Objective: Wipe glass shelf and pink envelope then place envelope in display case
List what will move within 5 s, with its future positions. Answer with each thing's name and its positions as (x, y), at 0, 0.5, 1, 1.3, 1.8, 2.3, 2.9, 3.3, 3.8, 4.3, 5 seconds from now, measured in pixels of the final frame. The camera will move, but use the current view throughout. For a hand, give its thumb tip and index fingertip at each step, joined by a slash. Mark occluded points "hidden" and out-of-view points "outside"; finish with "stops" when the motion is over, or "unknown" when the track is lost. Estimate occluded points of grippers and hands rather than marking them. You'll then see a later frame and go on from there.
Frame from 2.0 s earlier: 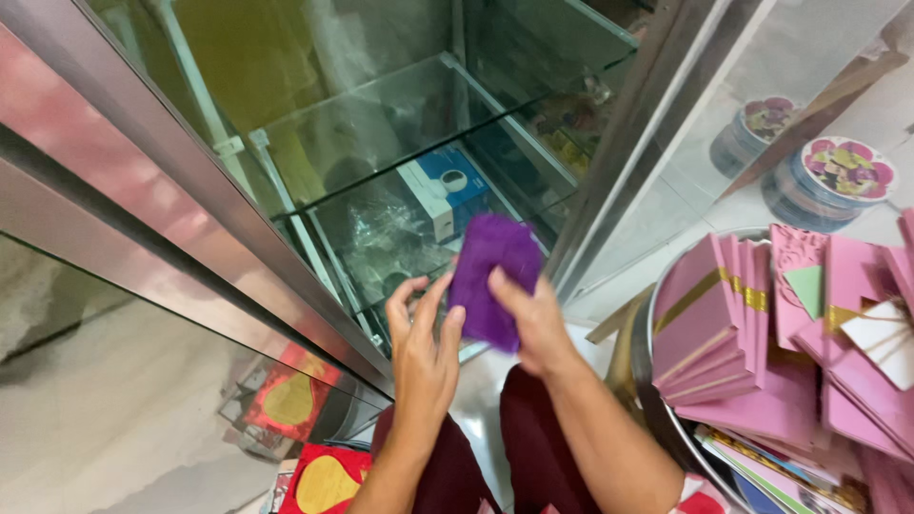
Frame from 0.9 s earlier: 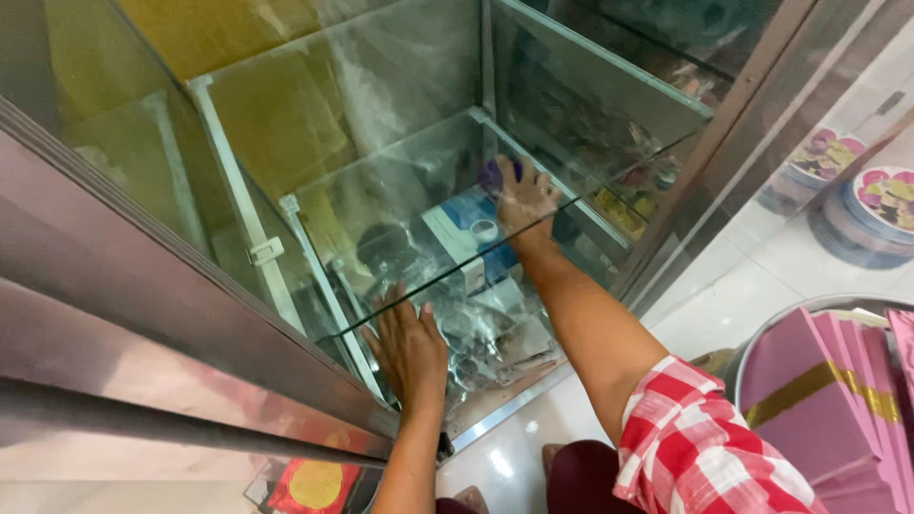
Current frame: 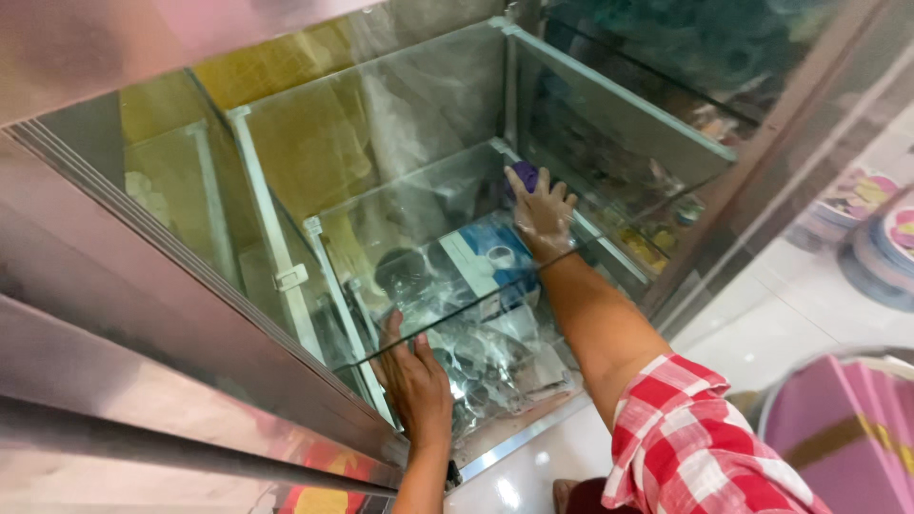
purple cloth: (524, 177) (466, 281) outside outside outside outside (723, 470) (642, 460) (637, 446) (676, 411) (666, 408)
pink envelope with gold band: hidden outside outside outside outside (746, 393) (583, 375) (591, 372) (598, 371) (591, 408) (586, 413)
left hand: (418, 338)/(397, 316) (410, 340)/(403, 322) (770, 406)/(755, 350) outside outside (692, 461)/(696, 416) outside/(541, 463) (558, 497)/(546, 437) (550, 447)/(548, 405) (547, 453)/(550, 418) (532, 438)/(536, 411)
right hand: (510, 205)/(504, 171) (466, 312)/(447, 294) outside outside outside outside outside/(706, 480) (646, 500)/(627, 477) (629, 487)/(619, 454) (644, 448)/(652, 408) (643, 443)/(645, 401)

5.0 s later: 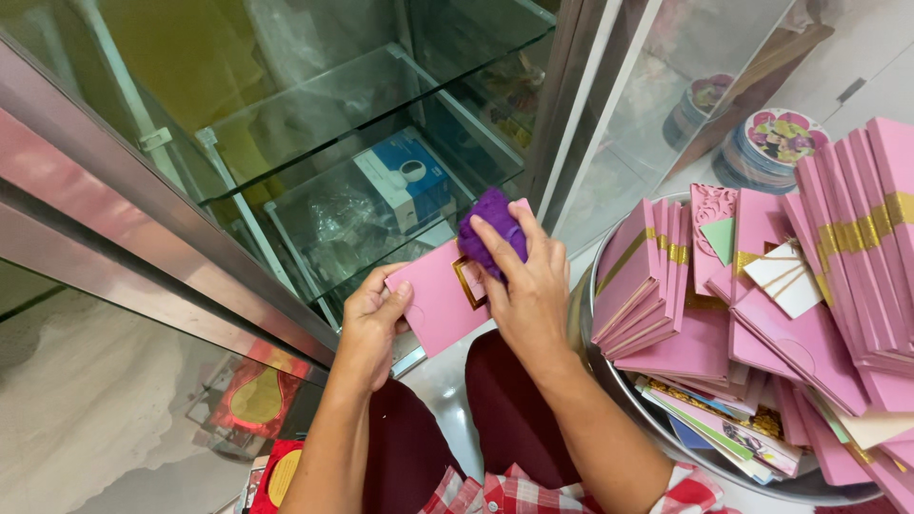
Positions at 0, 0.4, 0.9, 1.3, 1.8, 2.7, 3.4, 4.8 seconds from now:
purple cloth: (491, 231) (433, 297) (499, 244) (460, 255) (447, 256) (443, 262) (429, 283) (457, 253)
pink envelope with gold band: (466, 277) (461, 254) (456, 254) (470, 279) (462, 259) (448, 234) (452, 238) (453, 241)
left hand: (407, 286)/(412, 267) (393, 275)/(397, 255) (388, 279)/(391, 257) (412, 291)/(417, 269) (403, 275)/(405, 256) (380, 261)/(382, 241) (384, 267)/(384, 247) (388, 272)/(386, 256)
right hand: (481, 265)/(471, 223) (439, 332)/(412, 294) (491, 279)/(481, 237) (463, 289)/(442, 249) (449, 291)/(428, 250) (446, 299)/(426, 256) (439, 315)/(409, 280) (459, 285)/(439, 246)

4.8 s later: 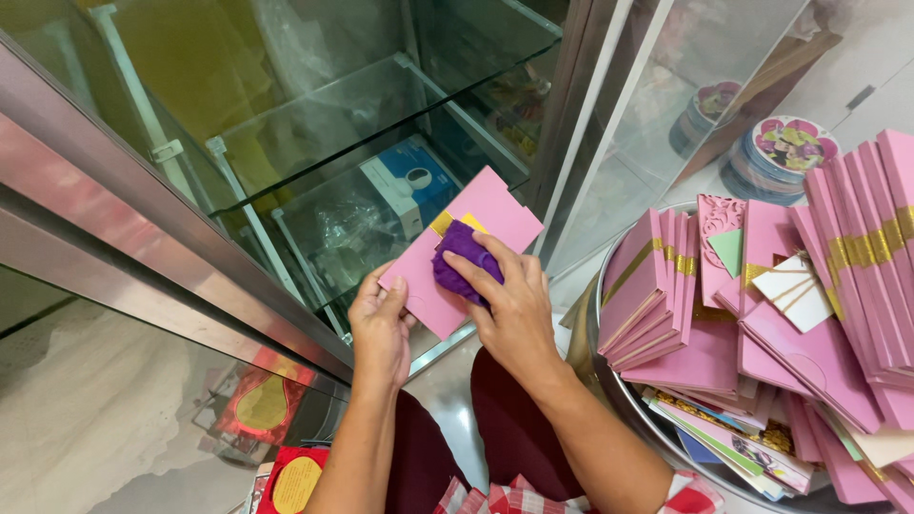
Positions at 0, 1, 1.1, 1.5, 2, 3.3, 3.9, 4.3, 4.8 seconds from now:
purple cloth: (466, 263) (427, 254) (428, 250) (442, 253) (472, 271) (525, 309) (524, 297) (526, 301) (523, 307)
pink envelope with gold band: (461, 250) (364, 239) (365, 237) (362, 225) (363, 219) stops
pink envelope with gold band: (904, 186) (904, 186) (904, 186) (904, 186) (904, 186) outside outside outside (913, 285)
left hand: (396, 280)/(394, 264) (381, 277)/(334, 272) (384, 279)/(338, 274) (383, 263)/(334, 265) (390, 262)/(338, 262) outside (789, 271)/(797, 250) (866, 324)/(785, 218) (810, 326)/(770, 257)
right hand: (468, 295)/(448, 256) (422, 272)/(416, 232) (423, 269)/(418, 230) (435, 263)/(438, 226) (463, 282)/(469, 242) (517, 320)/(520, 279) (520, 312)/(521, 268) stops

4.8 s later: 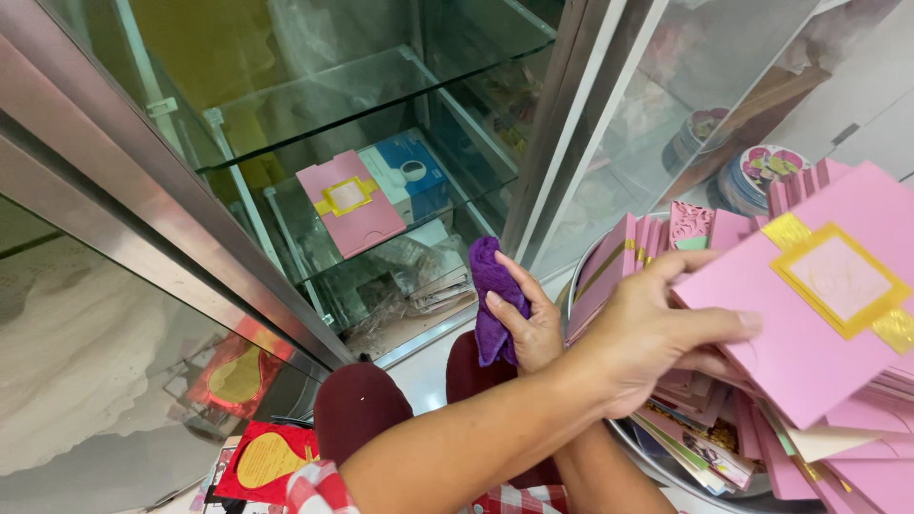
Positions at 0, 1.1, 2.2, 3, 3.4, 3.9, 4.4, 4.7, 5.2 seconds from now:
purple cloth: (496, 297) (470, 219) (435, 236) (466, 216) (429, 275) (476, 253) (503, 223) (451, 257) (501, 217)
pink envelope with gold band: (834, 283) (429, 243) (442, 259) (436, 262) (444, 234) (461, 243) (449, 251) (458, 249) (453, 262)
left hand: (750, 322)/(725, 261) (393, 298)/(379, 252) (399, 305)/(388, 262) (393, 308)/(383, 267) (389, 285)/(379, 246) (402, 278)/(397, 241) (389, 282)/(383, 247) (403, 279)/(398, 245) (400, 289)/(395, 253)
right hand: (487, 296)/(499, 256) (453, 242)/(460, 197) (426, 271)/(416, 228) (452, 250)/(450, 207) (431, 306)/(414, 268) (474, 289)/(459, 246) (489, 252)/(488, 212) (450, 292)/(433, 249) (485, 243)/(487, 201)

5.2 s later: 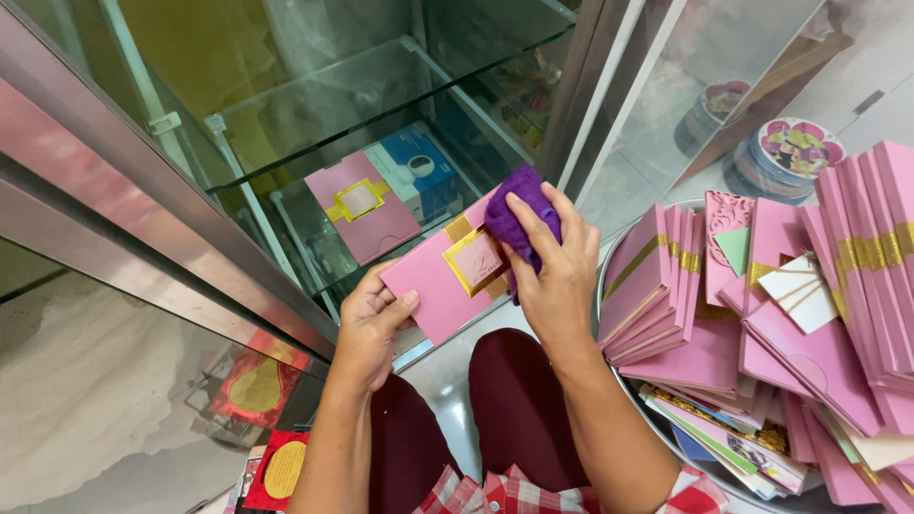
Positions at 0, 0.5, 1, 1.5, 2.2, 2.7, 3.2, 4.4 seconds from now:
purple cloth: (521, 217) (443, 296) (480, 255) (465, 236) (474, 232) (428, 186) (416, 202) (410, 203)
pink envelope with gold band: (468, 261) (451, 226) (460, 259) (453, 258) (424, 229) (352, 201) (359, 201) (363, 197)
left hand: (417, 295)/(409, 257) (398, 277)/(386, 247) (426, 309)/(401, 256) (419, 310)/(394, 260) (412, 294)/(374, 253) (373, 248)/(319, 231) (371, 241)/(330, 234) (370, 251)/(350, 249)
right hand: (504, 244)/(506, 201) (454, 330)/(425, 292) (474, 292)/(463, 247) (462, 274)/(444, 232) (464, 248)/(471, 200) (420, 194)/(428, 153) (407, 201)/(411, 174) (407, 214)/(411, 175)

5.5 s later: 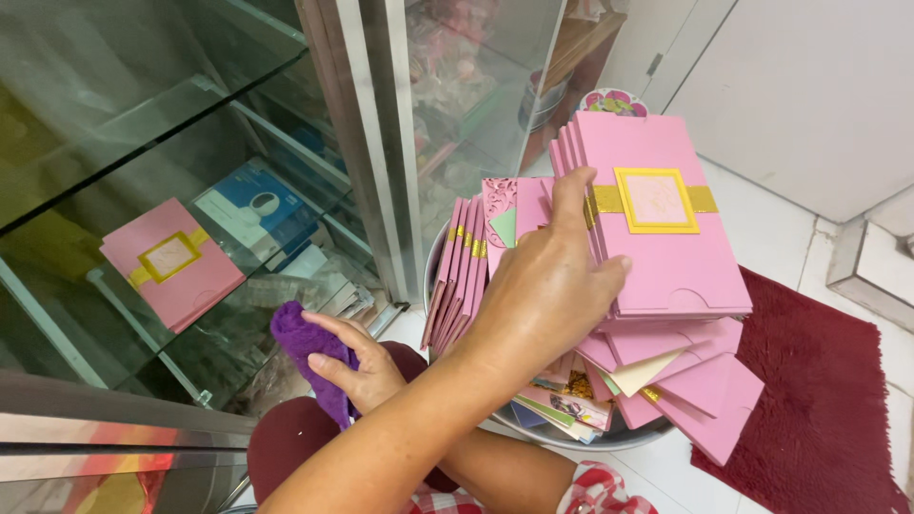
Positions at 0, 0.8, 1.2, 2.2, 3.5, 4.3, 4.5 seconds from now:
purple cloth: (314, 354) (313, 350) (306, 355) (299, 366) (312, 283) (206, 285) (199, 324)
pink envelope with gold band: (657, 204) (659, 205) (652, 223) (656, 230) (245, 277) (219, 294) (212, 275)
left hand: (619, 265)/(586, 174) (641, 274)/(645, 288) (658, 355)/(612, 310) (665, 309)/(665, 212) (290, 355)/(206, 284) (177, 345)/(190, 320) (159, 338)/(180, 311)
right hand: (312, 358)/(306, 317) (313, 356)/(305, 314) (309, 365)/(299, 323) (298, 372)/(289, 329) (270, 298)/(288, 245) (217, 323)/(187, 283) (210, 355)/(172, 323)

